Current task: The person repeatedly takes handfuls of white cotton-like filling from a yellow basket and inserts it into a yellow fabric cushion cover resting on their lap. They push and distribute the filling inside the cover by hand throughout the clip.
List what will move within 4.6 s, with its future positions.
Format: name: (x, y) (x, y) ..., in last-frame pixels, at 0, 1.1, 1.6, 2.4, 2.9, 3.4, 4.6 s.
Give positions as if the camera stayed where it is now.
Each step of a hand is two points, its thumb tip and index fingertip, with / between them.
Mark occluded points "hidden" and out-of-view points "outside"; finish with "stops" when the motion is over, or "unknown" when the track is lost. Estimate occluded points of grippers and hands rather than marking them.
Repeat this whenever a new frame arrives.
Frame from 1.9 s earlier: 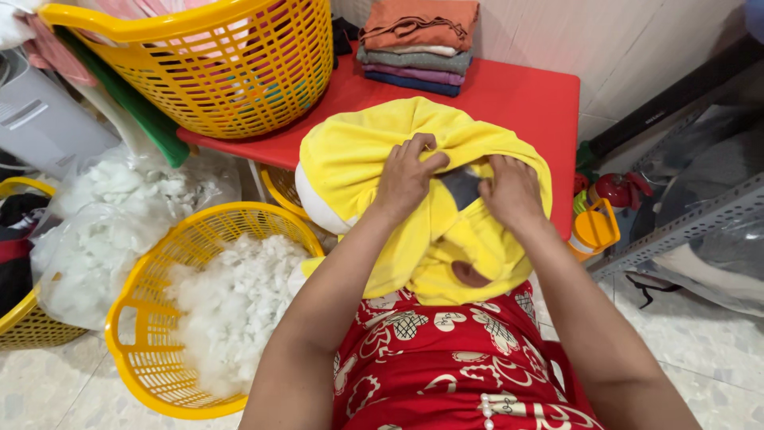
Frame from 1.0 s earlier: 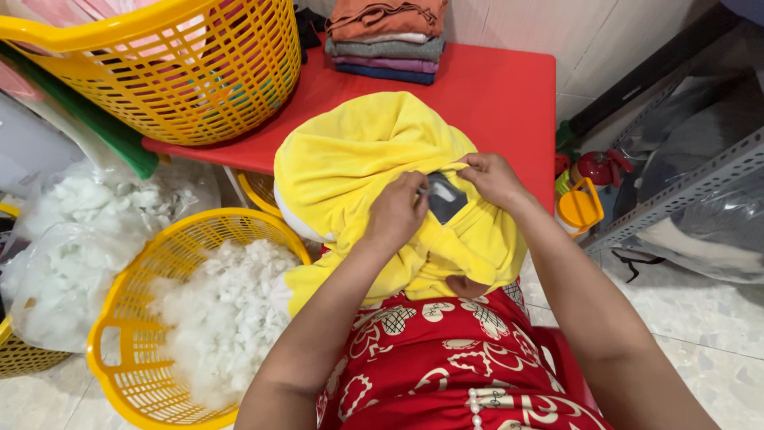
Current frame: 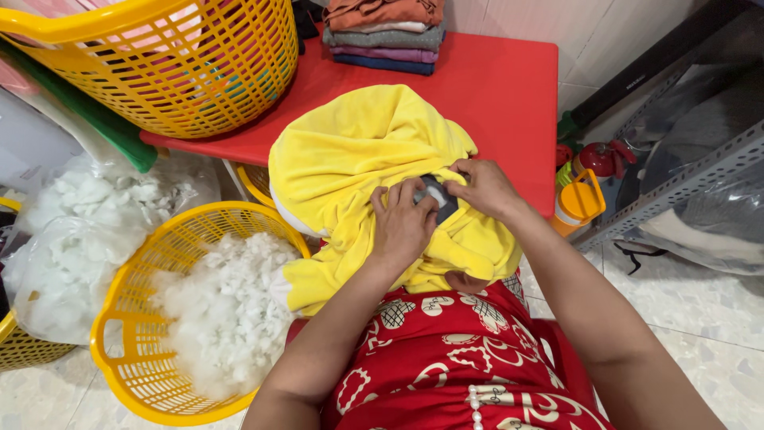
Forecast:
tuft of white filling: (438, 192) (438, 192) (432, 213) (409, 211) (397, 218) (393, 222) (392, 240)
left hand: (435, 217)/(435, 206) (437, 231)/(431, 225) (427, 227)/(420, 208) (397, 211)/(401, 210) (394, 219)/(397, 213) (391, 221)/(392, 206) (411, 236)/(418, 219)
right hand: (447, 188)/(451, 173) (446, 189)/(454, 174) (445, 200)/(451, 184) (446, 202)/(454, 187) (429, 228)/(429, 214) (412, 224)/(413, 215) (449, 221)/(436, 205)

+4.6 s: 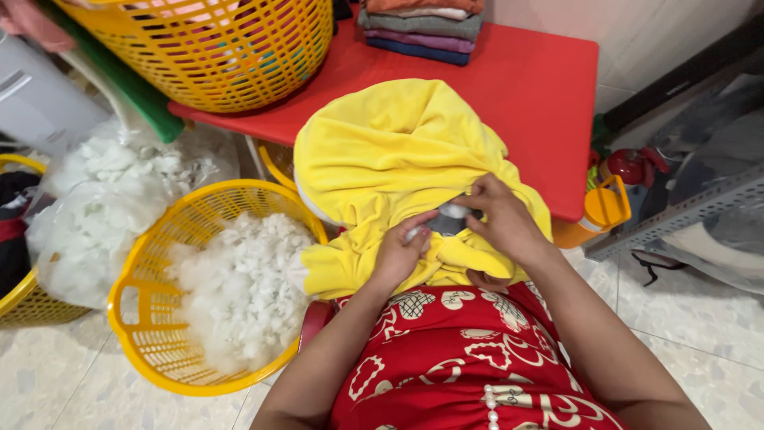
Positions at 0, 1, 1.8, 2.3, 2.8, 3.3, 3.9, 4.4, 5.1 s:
yellow plush cushion cover: (413, 185) (408, 182) (414, 191) (413, 190) (413, 192) (409, 190) (408, 188) (409, 204) (405, 192)
tuft of white filling: hidden hidden hidden (456, 215) (467, 205) (480, 195) (476, 209) (472, 220) (468, 215)
left hand: (428, 234)/(435, 217) (415, 217)/(419, 208) (293, 303)/(266, 288) (363, 220)/(363, 210) (447, 236)/(441, 223) (442, 223)/(433, 202) (434, 218)/(430, 208) (442, 228)/(438, 223) (425, 223)/(421, 200)
right hand: (467, 221)/(456, 204) (424, 233)/(415, 212) (463, 225)/(456, 217) (468, 231)/(462, 205) (455, 219)/(455, 210) (483, 201)/(480, 191) (447, 226)/(449, 202) (464, 222)/(465, 216) (435, 214)/(438, 215)

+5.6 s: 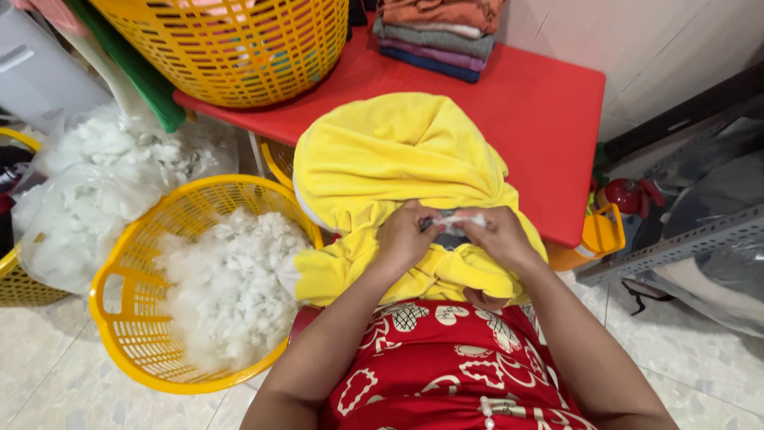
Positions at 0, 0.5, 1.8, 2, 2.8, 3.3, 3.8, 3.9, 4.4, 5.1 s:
tuft of white filling: (466, 220) (491, 215) hidden hidden hidden hidden hidden hidden hidden hidden
tuft of white filling: hidden hidden hidden hidden hidden (455, 212) (435, 218) (432, 219) (454, 214) (278, 207)
left hand: (442, 228)/(438, 220) (461, 227)/(461, 218) (238, 238)/(234, 225) (348, 225)/(353, 214) (420, 218)/(414, 215) (414, 214)/(414, 213) (418, 222)/(416, 219) (418, 222)/(413, 219) (417, 220)/(412, 211) (281, 215)/(275, 201)
right hand: (459, 224)/(452, 217) (485, 220)/(476, 213) (442, 230)/(439, 226) (468, 232)/(463, 223) (427, 227)/(425, 204) (463, 212)/(459, 207) (441, 233)/(438, 211) (433, 233)/(434, 212) (452, 219)/(449, 213) (443, 239)/(436, 218)

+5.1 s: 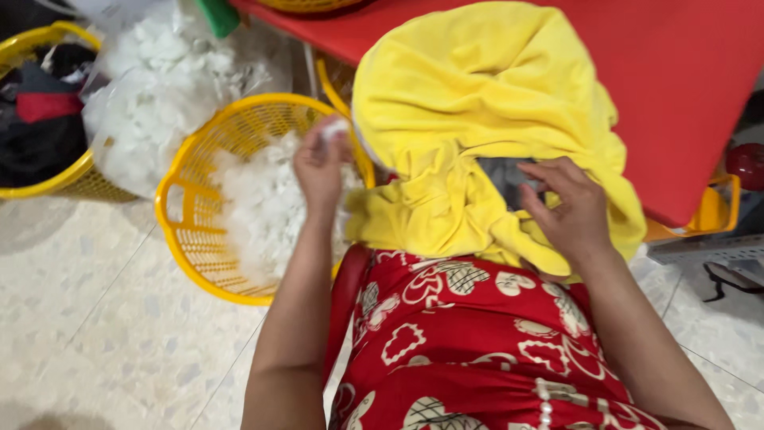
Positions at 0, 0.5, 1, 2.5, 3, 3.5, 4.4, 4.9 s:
yellow plush cushion cover: (489, 137) (483, 137) (495, 143) (489, 121) (493, 142) (491, 144) (478, 150) (486, 145)
tuft of white filling: hidden hidden hidden hidden hidden (510, 171) (522, 177) (546, 178)
left hand: (337, 138)/(333, 121) (328, 199)/(294, 175) (330, 186)/(318, 163) (316, 115)/(316, 102) (516, 186)/(498, 142) (486, 159)/(491, 158) (494, 174)/(506, 165) (514, 180)/(507, 174)
right hand: (522, 192)/(519, 166) (516, 192)/(511, 172) (538, 220)/(542, 195) (544, 188)/(535, 164) (532, 191)/(537, 157) (524, 191)/(518, 165) (541, 179)/(543, 171) (546, 181)/(548, 171)

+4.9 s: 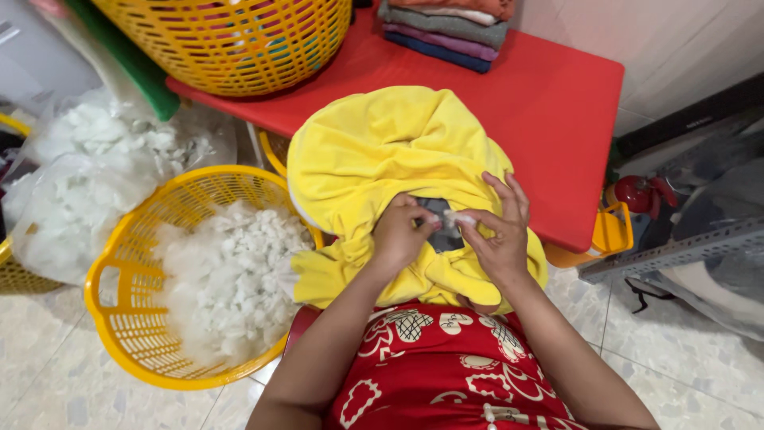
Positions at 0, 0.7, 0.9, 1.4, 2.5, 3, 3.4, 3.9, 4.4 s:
yellow plush cushion cover: (409, 198) (411, 196) (410, 199) (418, 203) (415, 196) (412, 195) (414, 194) (417, 197) (427, 193)
tuft of white filling: (458, 220) (401, 223) (405, 233) (411, 228) (407, 235) (407, 238) (410, 240) (413, 239) (420, 247)
left hand: (437, 225)/(432, 220) (403, 225)/(407, 210) (406, 232)/(409, 218) (412, 228)/(423, 214) (417, 233)/(422, 218) (418, 239)/(419, 211) (420, 244)/(426, 217) (424, 238)/(429, 226) (416, 231)/(431, 220)
right hand: (459, 223)/(459, 214) (445, 237)/(432, 221) (439, 246)/(428, 221) (463, 241)/(466, 232) (445, 234)/(447, 230) (451, 237)/(450, 211) (456, 202)/(463, 186) (464, 238)/(460, 231) (429, 251)/(432, 242)

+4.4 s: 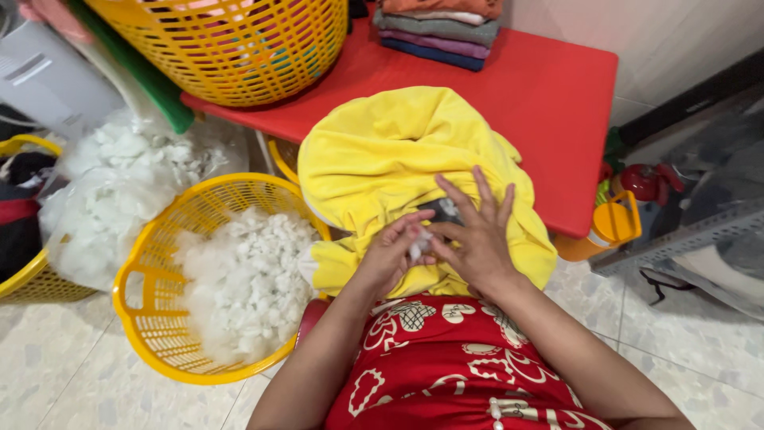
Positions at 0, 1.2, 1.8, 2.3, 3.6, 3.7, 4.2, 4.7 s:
tuft of white filling: hidden hidden (459, 212) (462, 205) (434, 225) (432, 225) (428, 225) (436, 229)
left hand: (414, 229)/(429, 217) (266, 243)/(258, 229) (456, 224)/(449, 202) (456, 213)/(453, 208) (439, 231)/(440, 223) (439, 230)/(438, 223) (432, 232)/(430, 222) (434, 235)/(438, 226)
right hand: (428, 247)/(430, 238) (476, 239)/(478, 234) (471, 225)/(475, 205) (479, 209)/(480, 200) (473, 225)/(472, 210) (463, 224)/(467, 205) (459, 221)/(463, 218) (447, 247)/(446, 236)

